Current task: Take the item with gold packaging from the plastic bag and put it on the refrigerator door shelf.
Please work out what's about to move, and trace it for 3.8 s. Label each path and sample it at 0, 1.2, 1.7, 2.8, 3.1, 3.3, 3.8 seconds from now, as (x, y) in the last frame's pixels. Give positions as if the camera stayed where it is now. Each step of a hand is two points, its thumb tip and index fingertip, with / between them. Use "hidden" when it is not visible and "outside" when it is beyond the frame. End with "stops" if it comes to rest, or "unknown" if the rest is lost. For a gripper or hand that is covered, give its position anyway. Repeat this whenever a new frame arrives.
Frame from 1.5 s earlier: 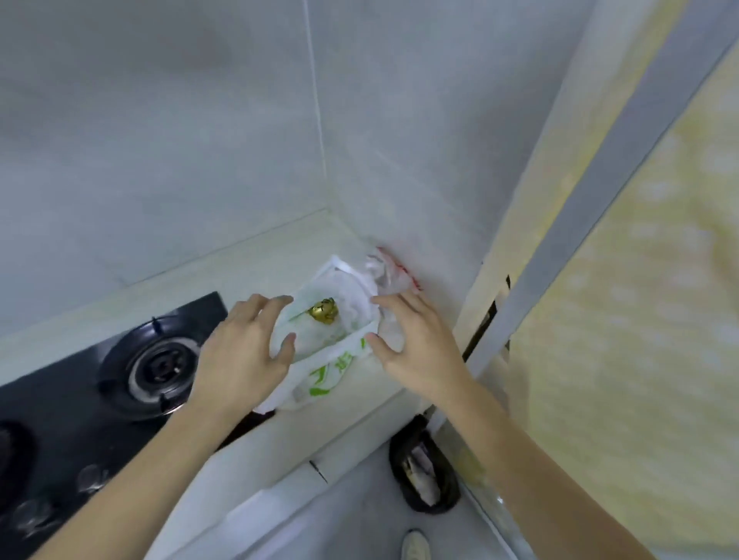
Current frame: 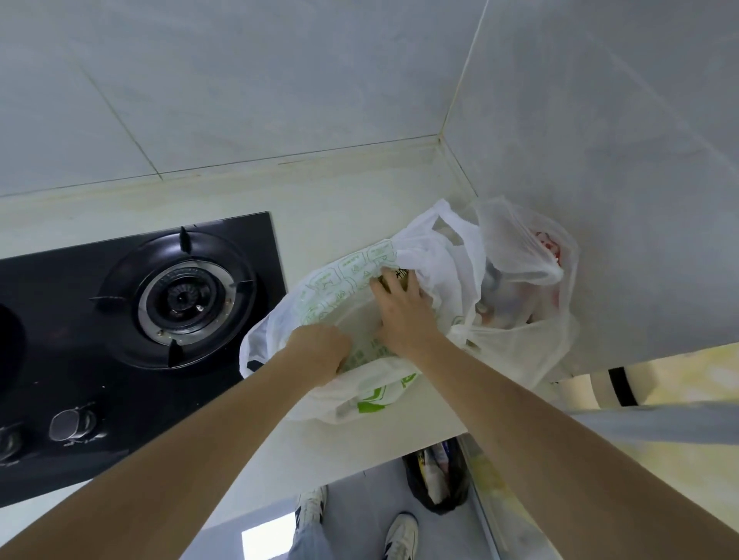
gold foil packet with black print: (395, 279) (384, 305) (386, 324) (384, 337) (387, 334) (375, 312) (447, 296)
gold foil packet: hidden (359, 362) hidden (338, 339) (326, 333) (328, 334) (365, 289)
white plastic bag with green print: (358, 318) (358, 329) (363, 337) (361, 368) stops
left hand: (327, 360)/(330, 362) (354, 360)/(353, 335) (356, 372)/(364, 350) (328, 350)/(335, 330) (319, 345)/(324, 323) (321, 346)/(325, 323) (368, 309)/(385, 266)
right hand: (388, 326)/(378, 286) (392, 333)/(384, 307) (401, 338)/(388, 307) (398, 356)/(369, 318) (384, 349)/(370, 310) (363, 323)/(366, 285) (424, 313)/(436, 272)

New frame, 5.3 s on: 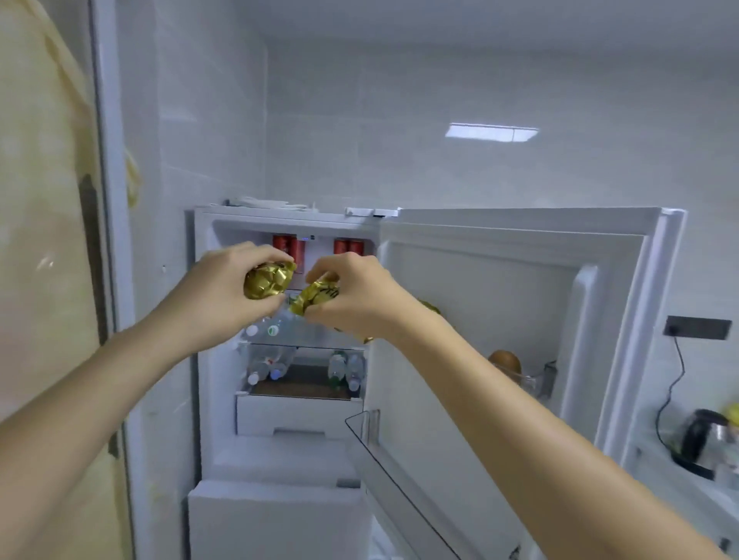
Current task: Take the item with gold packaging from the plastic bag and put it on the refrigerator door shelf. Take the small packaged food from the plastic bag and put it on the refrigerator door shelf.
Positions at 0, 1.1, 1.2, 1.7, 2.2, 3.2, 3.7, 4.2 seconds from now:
gold foil packet with black print: (318, 296) (449, 336) (449, 336) (449, 336) hidden hidden hidden hidden
gold foil packet: (268, 279) (421, 322) (421, 322) (421, 322) hidden hidden hidden hidden
left hand: (284, 303)/(295, 267) (444, 319)/(448, 306) (436, 298)/(437, 286) (204, 309)/(205, 283) outside unknown
right hand: (304, 308)/(306, 286) (442, 318)/(453, 323) (431, 303)/(442, 308) (228, 315)/(243, 296) outside unknown

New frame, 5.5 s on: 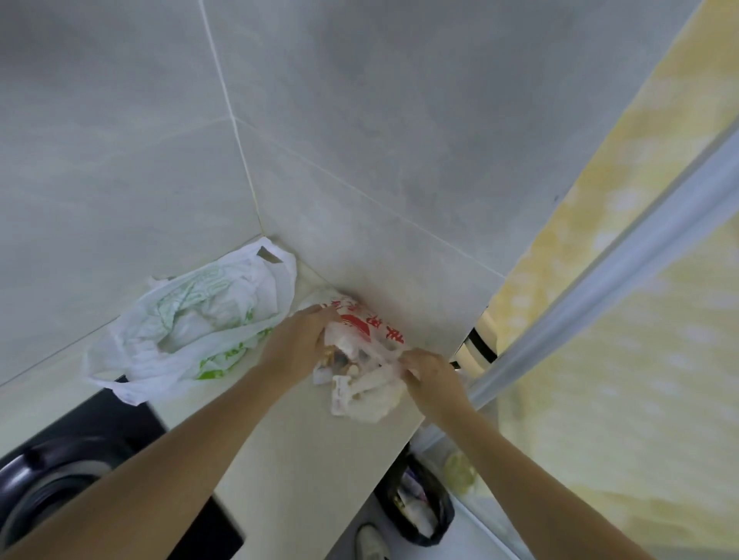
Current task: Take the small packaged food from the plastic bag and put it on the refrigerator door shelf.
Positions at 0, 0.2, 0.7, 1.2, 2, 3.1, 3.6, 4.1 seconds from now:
translucent plastic bag with red print: (361, 360) (344, 363) (224, 418) (224, 421) (246, 409) (247, 407) (251, 413) (250, 414)
left hand: (316, 330)/(337, 322) (277, 340)/(291, 338) (111, 419)/(153, 396) (196, 433)/(203, 388) (176, 460)/(156, 435) (204, 470)/(170, 402) (201, 486)/(196, 425) (185, 432)/(170, 470)
right hand: (404, 369)/(395, 361) (393, 346)/(376, 346) (277, 331)/(274, 346) (228, 416)/(182, 379) (302, 332)/(286, 313) (309, 399)/(260, 344) (308, 403)/(278, 368) (301, 370)/(301, 368)

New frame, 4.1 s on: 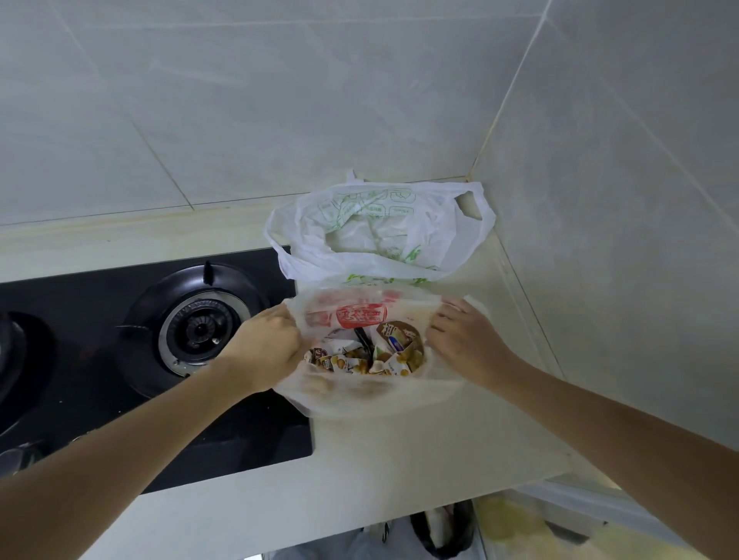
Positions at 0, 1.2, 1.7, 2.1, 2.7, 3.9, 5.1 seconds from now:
translucent plastic bag with red print: (369, 350) (383, 343) (382, 336) (401, 340) stops
white and brown chestnut snack packet: (344, 363) (344, 363) (344, 363) (344, 363) (375, 355) hidden hidden
white and yellow chestnut snack packet: (396, 365) (396, 365) (396, 365) (396, 365) (424, 363) hidden hidden
left hand: (319, 334)/(290, 355) (332, 386)/(355, 306) (335, 368)/(343, 289) (327, 357)/(346, 315) (351, 357)/(348, 365) outside unknown
right hand: (436, 341)/(438, 339) (458, 390)/(443, 310) (430, 379)/(418, 302) (436, 360)/(417, 327) (418, 366)/(417, 349) unknown

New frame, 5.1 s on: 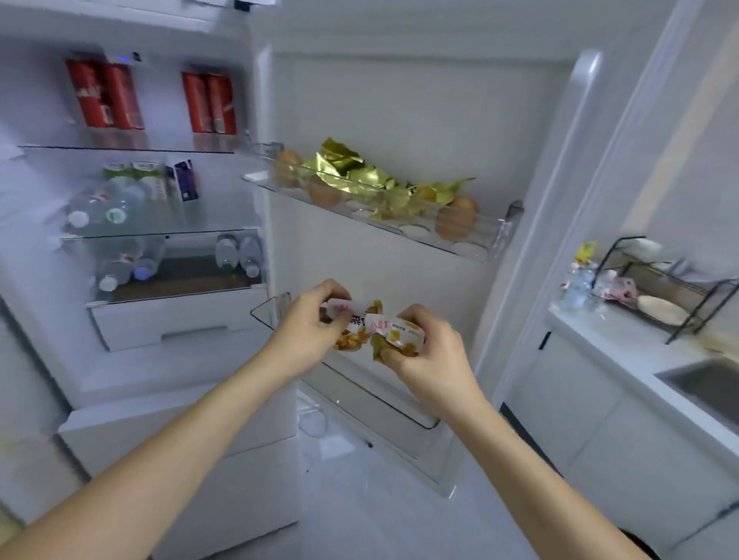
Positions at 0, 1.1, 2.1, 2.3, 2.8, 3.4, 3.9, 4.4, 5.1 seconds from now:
white and brown chestnut snack packet: (352, 323) (374, 404) stops
white and yellow chestnut snack packet: (395, 336) (403, 418) stops
left hand: (346, 311)/(352, 307) (241, 331)/(248, 306) unknown
right hand: (388, 352)/(394, 338) (270, 332)/(277, 323) unknown

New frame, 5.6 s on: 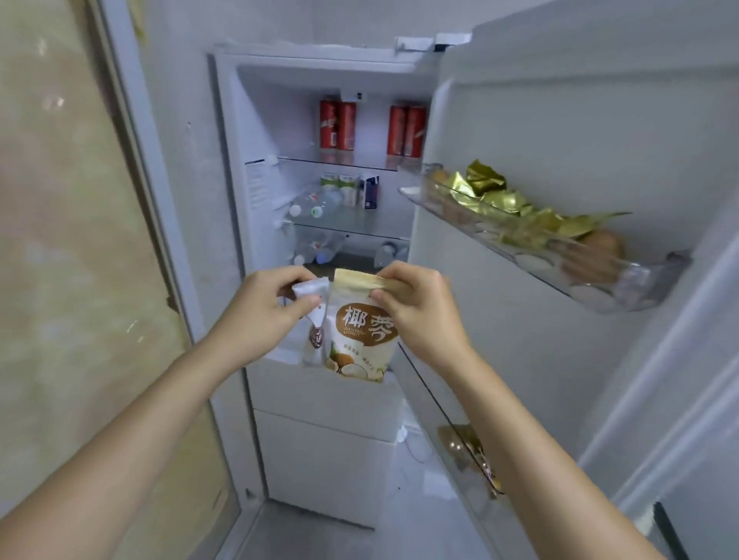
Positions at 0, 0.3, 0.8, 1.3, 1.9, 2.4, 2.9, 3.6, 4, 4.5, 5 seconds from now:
white snack packet with dark red logo: (313, 323) (392, 294) (400, 300) (387, 317) (396, 330) (396, 330) hidden hidden hidden hidden hidden
cream and brown coconut snack packet: (363, 326) (431, 299) (418, 311) (392, 301) (378, 310) (378, 310) hidden hidden hidden hidden hidden
left hand: (316, 299)/(322, 298) (395, 277)/(398, 277) (400, 278)/(400, 275) (380, 300)/(382, 293) (333, 277)/(330, 267) (16, 397)/outside unknown
right hand: (372, 289)/(372, 286) (448, 276)/(446, 275) (443, 300)/(437, 298) (426, 302)/(413, 289) (356, 264)/(360, 266) (91, 347)/(101, 307) unknown

